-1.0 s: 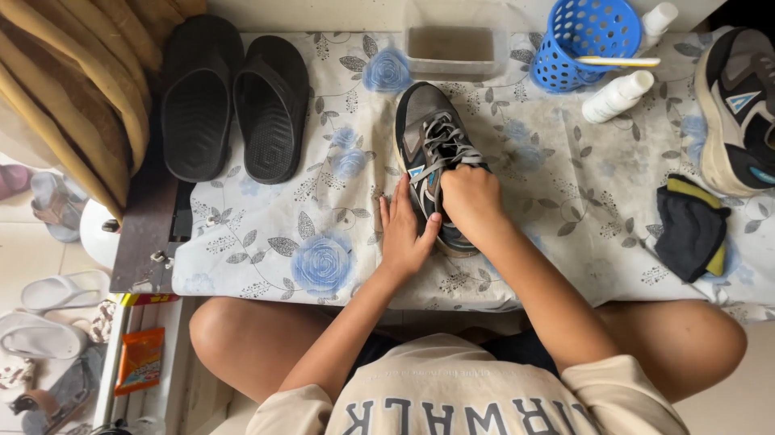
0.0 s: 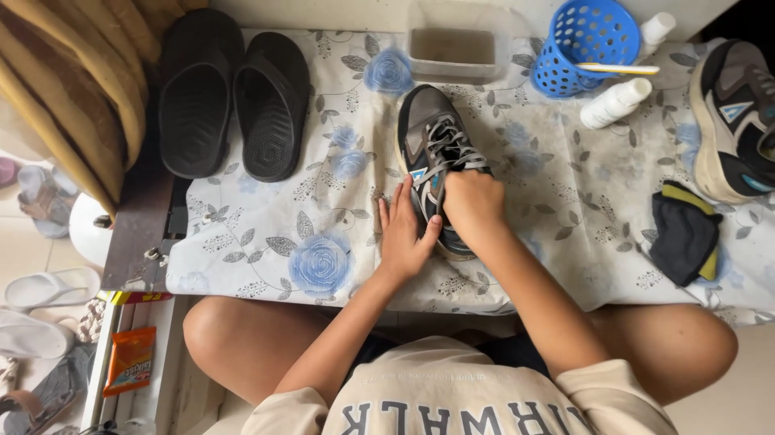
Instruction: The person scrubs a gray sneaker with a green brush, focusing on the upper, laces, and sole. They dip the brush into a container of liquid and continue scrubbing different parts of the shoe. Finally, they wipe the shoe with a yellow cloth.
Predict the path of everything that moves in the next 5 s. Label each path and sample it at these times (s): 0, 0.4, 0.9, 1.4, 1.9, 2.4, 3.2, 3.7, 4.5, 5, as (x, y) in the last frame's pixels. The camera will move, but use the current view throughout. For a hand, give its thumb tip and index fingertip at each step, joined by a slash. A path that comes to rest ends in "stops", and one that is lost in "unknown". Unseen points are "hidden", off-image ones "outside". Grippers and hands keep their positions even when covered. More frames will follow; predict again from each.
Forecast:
green scrub brush: hidden (485, 196) (472, 188) (468, 185) (472, 185) (471, 175) (471, 180) (515, 211) (601, 197) (549, 208)
gray sneaker: (441, 167) (445, 168) (448, 160) (450, 159) (451, 162) (449, 158) (449, 159) (455, 163) (462, 168) (463, 170)
left hand: (441, 220)/(410, 178) (439, 219)/(410, 177) (453, 219)/(461, 188) (450, 224)/(453, 205) (452, 225)/(448, 205) (451, 226)/(449, 207) (451, 224)/(450, 207) (448, 198)/(456, 186) (482, 211)/(467, 205) (481, 208)/(486, 201)
right hand: (461, 190)/(461, 203) (502, 222)/(491, 205) (478, 199)/(478, 186) (483, 213)/(473, 195) (486, 210)/(478, 198) (471, 186)/(473, 178) (466, 188)/(470, 175) (536, 241)/(524, 216) (645, 208)/(618, 200) (545, 214)/(542, 215)

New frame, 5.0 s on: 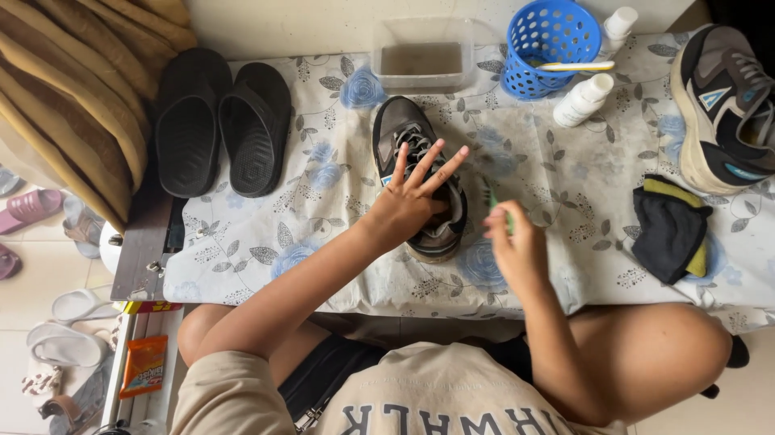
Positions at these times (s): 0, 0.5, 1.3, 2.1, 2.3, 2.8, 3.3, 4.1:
green scrub brush: (498, 208) (484, 203) (484, 203) (486, 205) (489, 205) (498, 201) (465, 195) (712, 229)
yellow insole: hidden hidden (435, 209) (432, 205) (424, 206) (444, 210) (437, 208) (582, 233)
gray sneaker: (419, 176) (418, 177) (418, 178) (428, 178) (424, 182) (435, 187) (424, 191) (410, 196)
left hand: (438, 212)/(444, 206) (447, 213)/(454, 203) (423, 195)/(426, 186) (417, 183)/(426, 178) (405, 182)/(417, 178) (443, 186)/(440, 180) (427, 179)/(440, 166) (418, 188)/(404, 179)
right hand: (493, 214)/(492, 216) (458, 211)/(481, 214) (465, 212)/(481, 214) (456, 216)/(479, 213) (456, 220)/(481, 217) (453, 229)/(486, 218) (445, 211)/(460, 208) (710, 252)/(742, 247)

